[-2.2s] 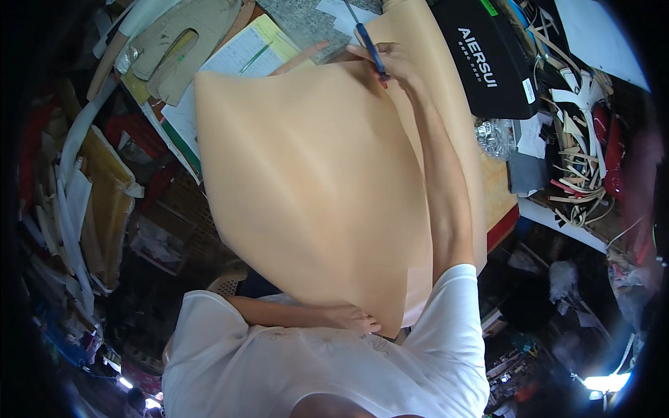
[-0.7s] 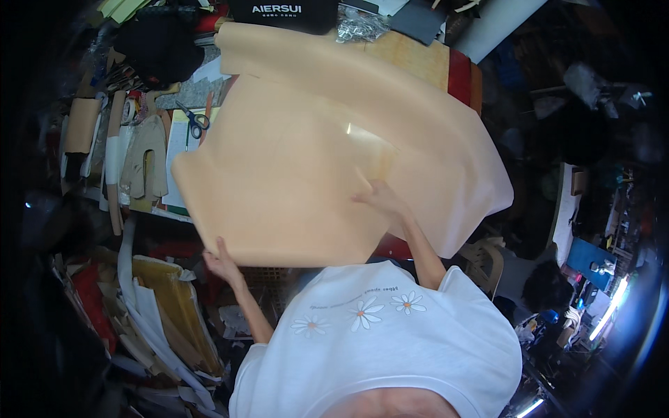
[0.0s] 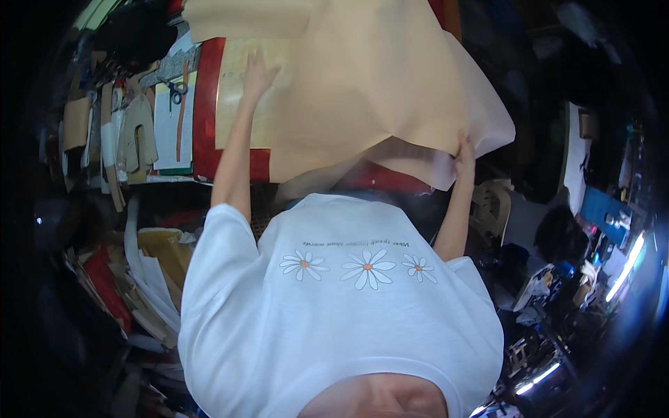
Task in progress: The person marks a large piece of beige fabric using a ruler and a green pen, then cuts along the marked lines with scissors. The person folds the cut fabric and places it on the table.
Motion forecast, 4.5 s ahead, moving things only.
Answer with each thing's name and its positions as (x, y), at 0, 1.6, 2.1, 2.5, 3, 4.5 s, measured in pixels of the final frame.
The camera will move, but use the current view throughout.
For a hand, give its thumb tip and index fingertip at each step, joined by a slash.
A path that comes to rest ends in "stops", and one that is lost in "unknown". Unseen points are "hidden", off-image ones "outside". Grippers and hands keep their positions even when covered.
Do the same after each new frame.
cut piece of beige fabric: (361, 89) (281, 164) (335, 127) (324, 111) (310, 110) (289, 129)
left hand: (282, 62)/(261, 47) (57, 126)/(51, 110) outside (277, 54)/(259, 37) (230, 190)/(221, 193) (181, 197)/(175, 191)
right hand: (459, 128)/(458, 127) (627, 165)/(628, 142) (547, 40)/(538, 33) (372, 111)/(374, 106) (325, 153)/(332, 151) (321, 221)/(319, 209)

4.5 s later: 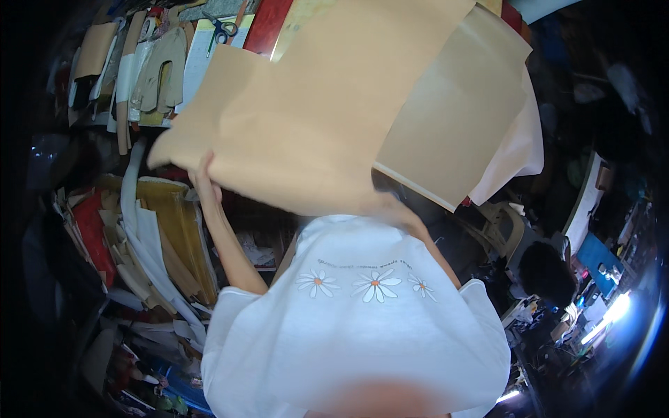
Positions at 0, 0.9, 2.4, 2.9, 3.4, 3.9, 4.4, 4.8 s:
cut piece of beige fabric: (355, 104) (366, 94) (376, 95) (373, 87) (395, 80) (409, 59) (410, 54) (412, 59)
left hand: (209, 151)/(200, 142) (239, 98)/(225, 100) (267, 105)/(247, 93) (311, 130)/(328, 119) (343, 61)/(349, 53) (373, 14)/(376, 7) (370, 69)/(386, 56) (353, 73)/(371, 65)
right hand: (364, 210)/(360, 195) (389, 123)/(399, 122) (407, 117)/(413, 120) (376, 175)/(382, 151) (470, 149)/(474, 145) (493, 96)/(498, 90) (427, 112)/(430, 88) (446, 112)/(442, 101)

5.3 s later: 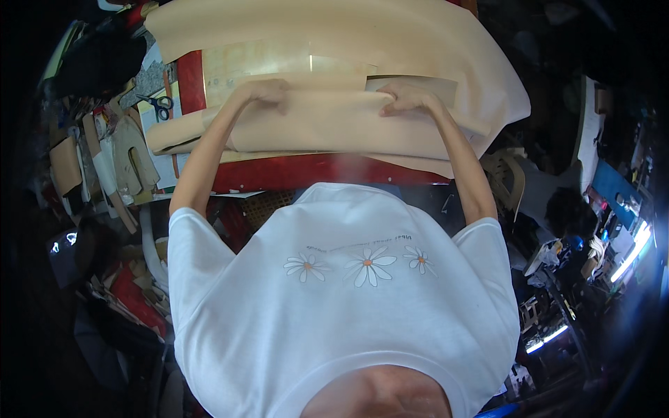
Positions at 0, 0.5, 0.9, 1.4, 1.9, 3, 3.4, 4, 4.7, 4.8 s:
cut piece of beige fabric: (324, 118) (312, 111) (307, 112) (302, 118) (271, 88) (318, 99) (333, 98) (338, 97) (324, 112) (316, 108)
beige fabric roll with white wrap: (103, 172) (103, 172) (103, 172) (103, 172) (103, 172) (103, 172) (112, 164) (114, 158) (109, 174) (104, 189)
left hand: (279, 110)/(289, 98) (288, 89)/(292, 75) (300, 84)/(299, 61) (276, 95)/(280, 80) (324, 117)/(321, 119) (121, 182)/(116, 179) (119, 181)/(110, 180) (125, 165)/(118, 169) (118, 176)/(112, 176) (114, 190)/(108, 187)
right hand: (383, 112)/(376, 96) (382, 93)/(379, 76) (362, 81)/(369, 65) (380, 90)/(379, 76) (429, 79)/(423, 67) (324, 113)/(342, 104) (332, 113)/(351, 109) (334, 114)/(357, 104) (325, 119)/(347, 108) (320, 120)/(342, 108)

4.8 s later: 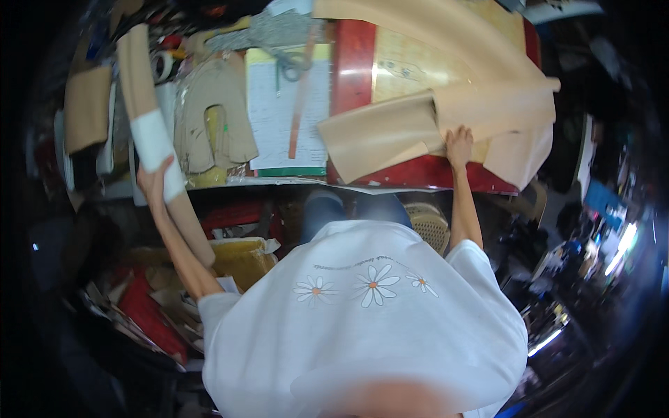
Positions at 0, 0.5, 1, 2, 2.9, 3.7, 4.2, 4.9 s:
cut piece of beige fabric: (439, 120) (473, 117) (458, 114) (450, 112) (455, 113) (454, 115) (454, 115) (444, 111)
beige fabric roll with white wrap: (156, 152) (414, 135) (449, 90) (392, 122) (421, 122) (428, 125) (419, 126) (414, 123)
left hand: (172, 156)/(157, 153) (402, 156)/(400, 116) (464, 92)/(435, 59) (407, 130)/(390, 115) (430, 132)/(414, 116) (408, 130)/(396, 116) (411, 130)/(408, 126) (336, 144)/(304, 139)
right hand: (448, 131)/(464, 126) (442, 130)/(458, 124) (440, 131)/(454, 124) (441, 131)/(457, 124) (429, 127)/(425, 119) (437, 120)/(430, 117) (420, 121)/(420, 119) (413, 125)/(415, 116)

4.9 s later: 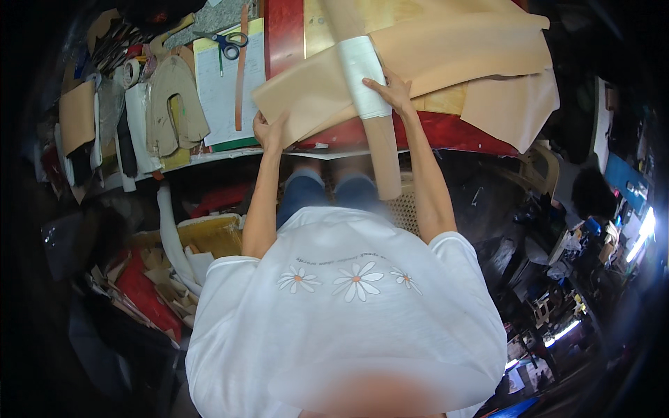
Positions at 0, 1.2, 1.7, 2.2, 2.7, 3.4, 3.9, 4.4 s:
cut piece of beige fabric: (402, 60) (379, 74) (374, 79) (396, 63) (429, 60) (435, 63) (433, 58) (415, 68)
beige fabric roll with white wrap: (365, 77) (404, 62) (399, 65) (396, 60) (401, 73) (397, 72) (398, 69) (370, 94)
left hand: (286, 111)/(258, 112) (287, 98)/(292, 71) (291, 88)/(280, 78) (381, 19)/(379, 32) (436, 18)/(434, 37) (450, 64)/(455, 54) (363, 53)/(409, 53) (354, 84)/(362, 74)
right hand: (363, 79)/(370, 71) (404, 62)/(407, 54) (401, 62)/(401, 60) (400, 70)/(406, 70) (424, 76)/(430, 79) (394, 102)/(412, 80) (391, 94)/(417, 74) (381, 114)/(390, 103)

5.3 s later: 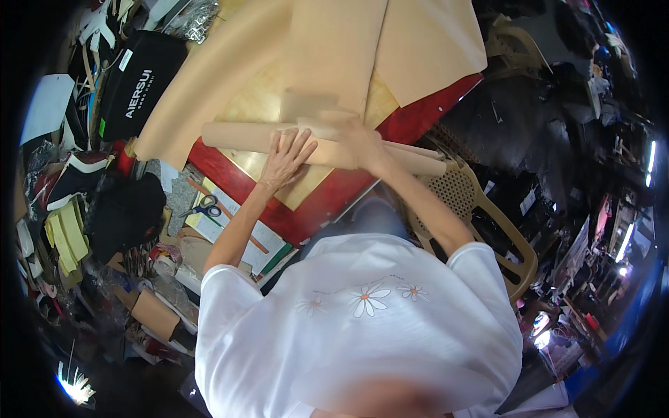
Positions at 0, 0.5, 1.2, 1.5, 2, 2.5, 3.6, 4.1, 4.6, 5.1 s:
cut piece of beige fabric: (327, 99) (327, 95) (326, 114) (320, 141) (315, 154) (316, 148) (320, 127) (326, 134) (324, 116) (328, 111)
beige fabric roll with white wrap: (324, 147) (325, 137) (316, 173) (314, 192) (312, 189) (315, 188) (318, 159) (321, 174) (324, 135) (326, 127)
left hand: (304, 168)/(314, 141) (303, 157)/(317, 123) (311, 110)/(310, 98) (310, 196)/(315, 165) (297, 149)/(280, 127) (300, 138)/(294, 119) (322, 154)/(330, 139) (331, 144)/(342, 117) (306, 101)/(296, 99) (304, 146)/(323, 121)
right hand: (332, 146)/(336, 125) (349, 159)/(339, 122) (359, 132)/(359, 119) (363, 136)/(363, 123) (341, 174)/(350, 170) (344, 140)/(354, 140) (351, 175)/(351, 149) (355, 183)/(347, 166) (350, 137)/(348, 115) (352, 133)/(357, 114)

